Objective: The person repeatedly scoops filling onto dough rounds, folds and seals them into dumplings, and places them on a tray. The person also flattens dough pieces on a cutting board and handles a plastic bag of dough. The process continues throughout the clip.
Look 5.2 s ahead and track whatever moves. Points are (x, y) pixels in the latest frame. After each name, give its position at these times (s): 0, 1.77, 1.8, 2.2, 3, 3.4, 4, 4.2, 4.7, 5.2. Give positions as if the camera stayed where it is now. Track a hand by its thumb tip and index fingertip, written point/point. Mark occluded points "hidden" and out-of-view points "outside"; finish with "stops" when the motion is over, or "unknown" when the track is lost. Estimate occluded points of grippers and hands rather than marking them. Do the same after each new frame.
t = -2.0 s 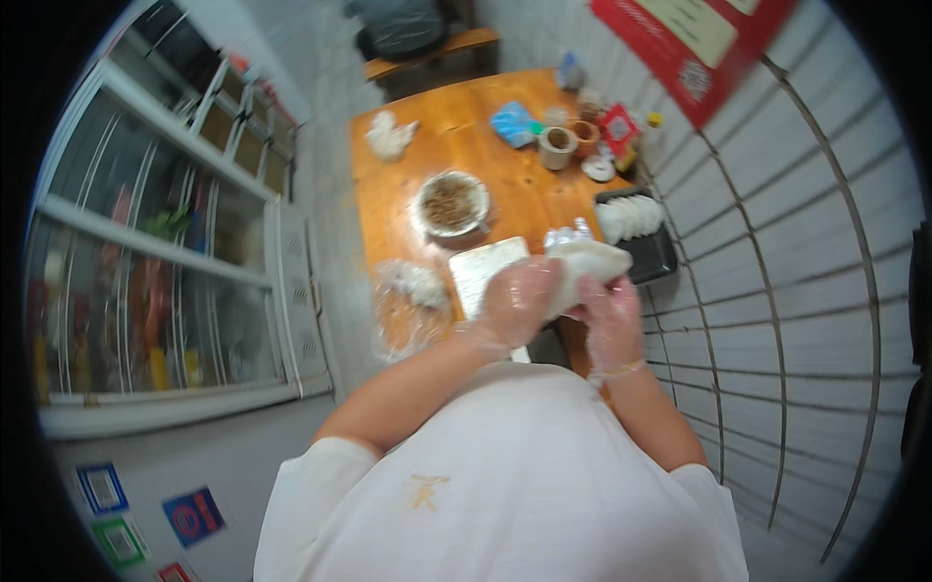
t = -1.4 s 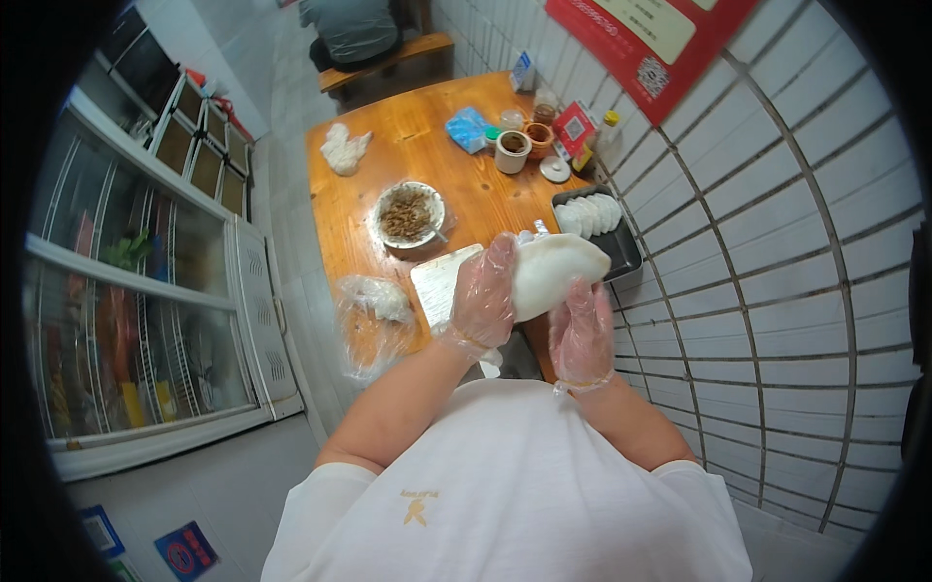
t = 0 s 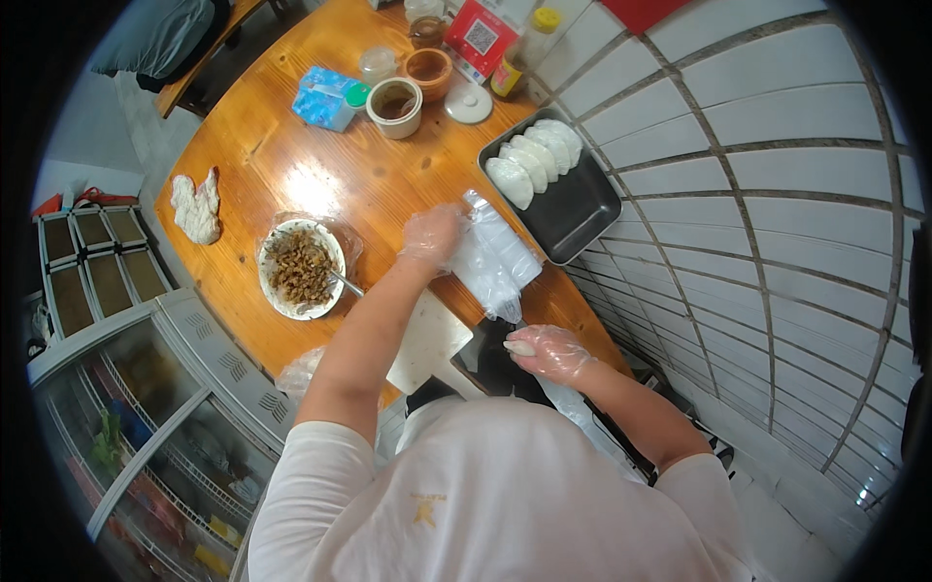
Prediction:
white folded dumpling: (521, 348) (607, 371) (611, 371) (623, 387) (623, 372) (625, 385) (602, 366) (612, 322) (645, 374) (677, 411)
small clear plastic bag: (489, 259) (563, 335) (565, 335) (589, 343) (595, 321) (575, 307) (591, 288) (580, 272) (627, 329) (657, 352)
left hand: (461, 223)/(460, 214) (571, 338)/(548, 326) (570, 335)/(549, 329) (614, 377)/(605, 330) (600, 370)/(587, 369) (583, 317)/(563, 276) (625, 336)/(605, 285) (583, 361)/(609, 335) (613, 464)/(632, 436) (661, 428)/(689, 389)
right hand: (519, 360)/(515, 340) (598, 382)/(598, 363) (603, 380)/(602, 362) (615, 398)/(613, 378) (627, 380)/(635, 351) (629, 407)/(633, 359) (617, 330)/(583, 346) (648, 281)/(605, 268) (703, 350)/(659, 339) (719, 406)/(696, 360)

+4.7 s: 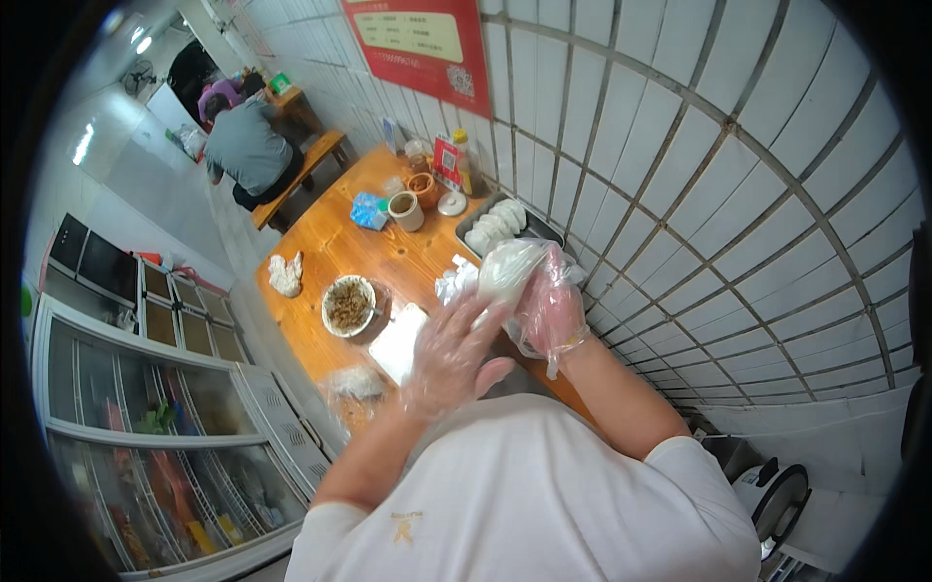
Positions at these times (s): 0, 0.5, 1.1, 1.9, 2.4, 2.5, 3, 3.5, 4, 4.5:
white folded dumpling: (508, 272) (553, 298) (563, 306) (612, 323) (612, 305) (607, 313) (523, 324) (519, 287) (537, 235) (541, 234)
small clear plastic bag: (533, 284) (566, 293) (588, 300) (594, 354) (606, 321) (602, 326) (518, 328) (518, 289) (537, 237) (540, 235)
left hand: (504, 348)/(495, 303) (550, 322)/(537, 266) (547, 277)/(543, 280) (597, 307)/(597, 300) (586, 351)/(583, 345) (590, 346)/(586, 348) (504, 344)/(517, 313) (507, 269)/(503, 280) (545, 260)/(541, 261) (521, 269)/(517, 275)
right hand: (550, 246)/(502, 243) (588, 282)/(551, 257) (663, 321)/(656, 299) (593, 336)/(618, 289) (617, 318)/(630, 293) (614, 334)/(625, 302) (533, 322)/(509, 310) (523, 295)/(524, 296) (551, 250)/(557, 243) (543, 280)/(546, 275)

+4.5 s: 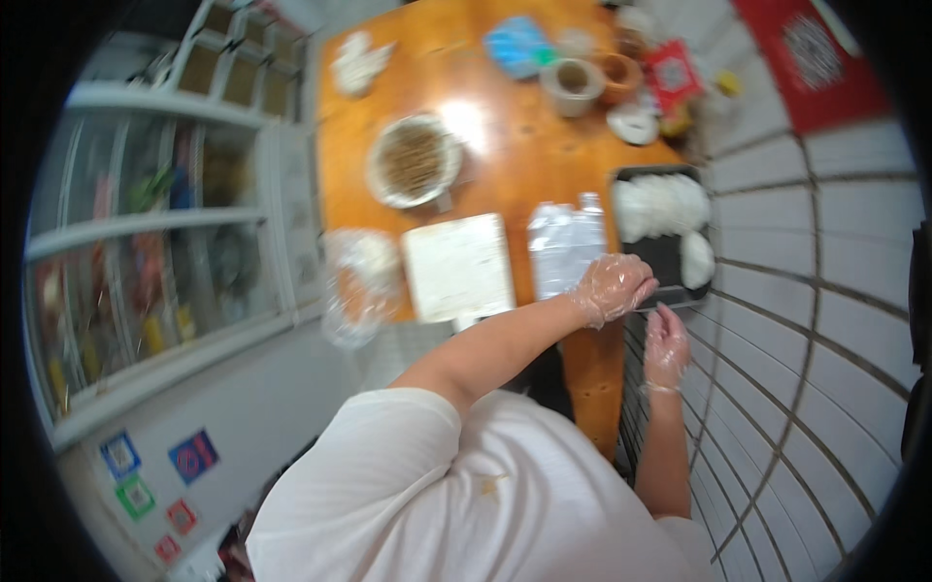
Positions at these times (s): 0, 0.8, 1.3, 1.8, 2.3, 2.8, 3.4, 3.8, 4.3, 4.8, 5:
small white dough ball: hidden hidden hidden (391, 272) (318, 314) (434, 376) outside outside (473, 531) (480, 460) (566, 481)
clear plastic bag of dough: (361, 282) (366, 280) (389, 272) (371, 278) (359, 285) stops
left hand: (645, 283)/(636, 281) (419, 273)/(391, 247) (418, 242)/(422, 239) (380, 307)/(385, 307) (312, 325)/(282, 275) (406, 353)/(414, 304) (507, 581)/outside outside (475, 549)/(501, 548) (435, 440)/(440, 428) (357, 283)/(355, 269)
right hand: (654, 314)/(660, 306) (432, 279)/(447, 292) (433, 241)/(448, 244) (416, 261)/(410, 236) (336, 271)/(331, 294) (396, 419)/(463, 352) outside/(516, 581) outside (482, 535)/(494, 509) (467, 471)/(490, 479) (588, 488)/(587, 460)

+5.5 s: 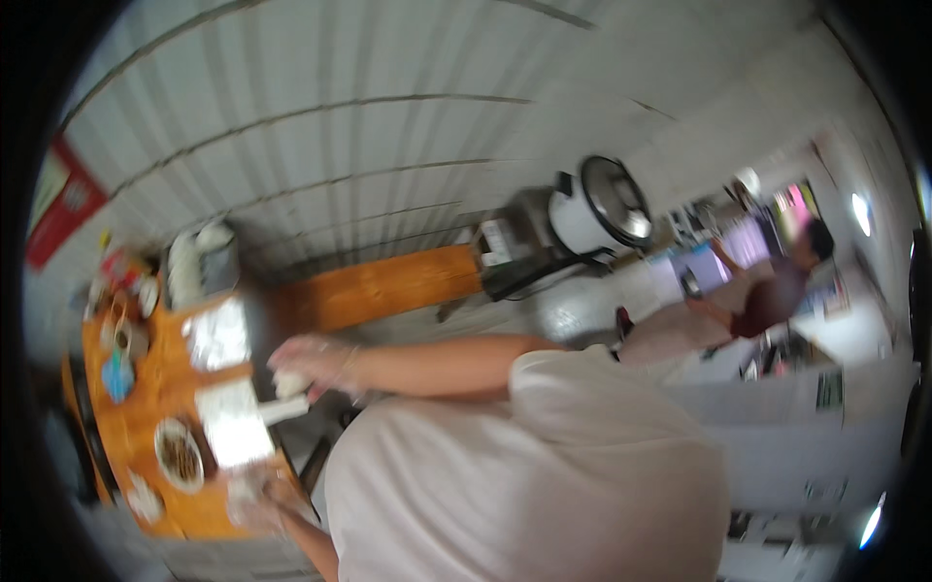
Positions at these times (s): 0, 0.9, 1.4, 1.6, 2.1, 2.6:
small white dough ball: (290, 383) hidden hidden hidden hidden (344, 449)
left hand: (239, 468)/(233, 472) (236, 283)/(279, 206) (261, 279)/(286, 257) (264, 291)/(276, 251) (287, 313)/(309, 269) (319, 439)/(315, 437)
right hand: (275, 364)/(272, 366) (269, 302)/(307, 223) (286, 328)/(273, 242) (279, 314)/(298, 231) (299, 331)/(291, 256) (366, 342)/(362, 327)

